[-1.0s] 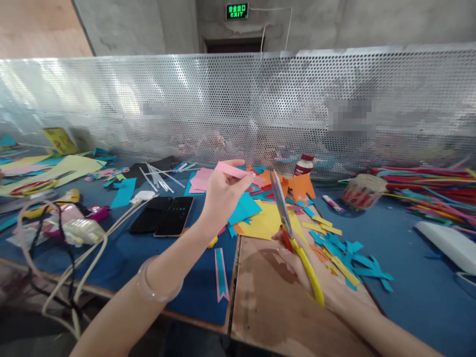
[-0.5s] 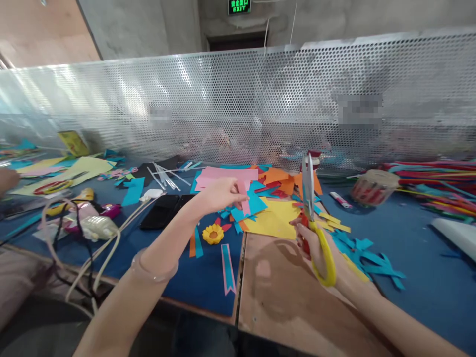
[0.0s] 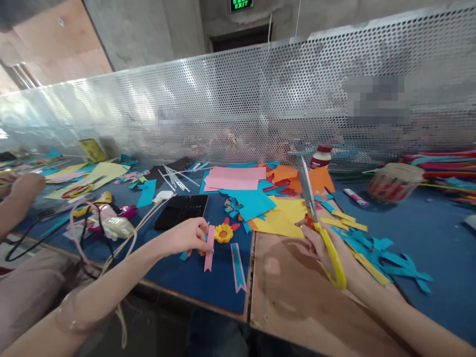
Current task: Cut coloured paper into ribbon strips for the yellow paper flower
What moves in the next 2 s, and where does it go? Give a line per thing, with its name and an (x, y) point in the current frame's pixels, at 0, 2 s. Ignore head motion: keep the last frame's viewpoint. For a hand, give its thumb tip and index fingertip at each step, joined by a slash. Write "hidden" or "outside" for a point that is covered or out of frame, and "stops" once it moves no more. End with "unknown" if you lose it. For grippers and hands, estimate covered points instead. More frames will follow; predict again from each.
large pink paper sheet: (235, 178) (231, 166)
left hand: (214, 251)/(208, 236) (235, 172)/(234, 173)

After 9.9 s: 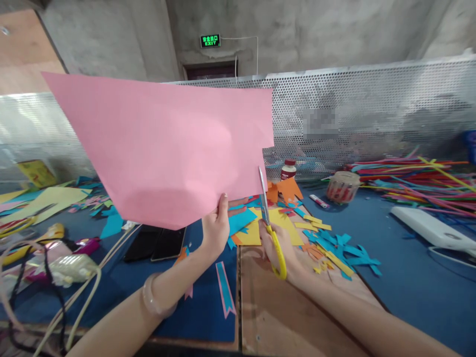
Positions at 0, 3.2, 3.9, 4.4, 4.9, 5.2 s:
yellow-handled scissors: (269, 227) hidden (259, 233) (275, 218) stops
large pink paper sheet: (175, 147) hidden (179, 132) (186, 128) (198, 135) (202, 138)

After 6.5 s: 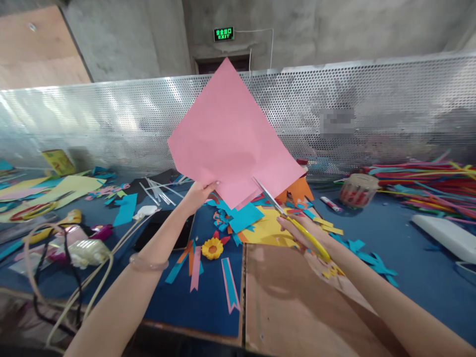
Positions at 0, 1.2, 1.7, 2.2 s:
yellow-handled scissors: (286, 216) (285, 221) (304, 201) hidden
large pink paper sheet: (230, 137) (217, 138) (215, 192) (208, 192)
left hand: (220, 183)/(221, 182) (213, 180)/(213, 182) (207, 193)/(201, 192) (262, 242)/(258, 235)
right hand: (277, 221)/(286, 230) (274, 226)/(287, 232) (290, 205)/(297, 214) unknown

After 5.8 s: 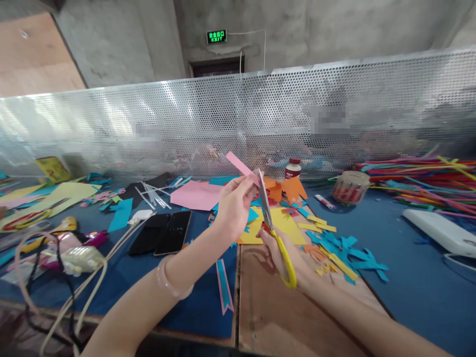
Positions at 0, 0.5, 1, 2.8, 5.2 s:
pink paper ribbon strip: (242, 168) (232, 164) (232, 170) (236, 168) (236, 168)
left hand: (254, 176)/(255, 177) (237, 166)/(236, 163) (238, 167)/(247, 161) (247, 167)/(259, 160) (246, 167)/(260, 159)

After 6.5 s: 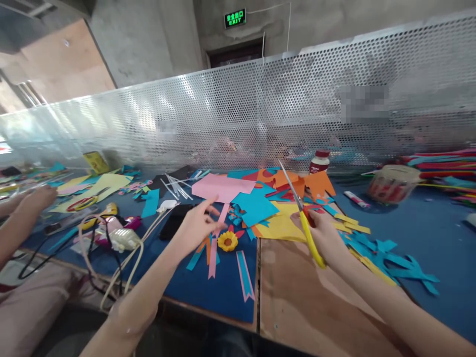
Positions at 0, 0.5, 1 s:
pink paper ribbon strip: (222, 217) (212, 277) (216, 264)
left hand: (228, 223)/(221, 197) (218, 275)/(218, 269) (222, 254)/(220, 247)

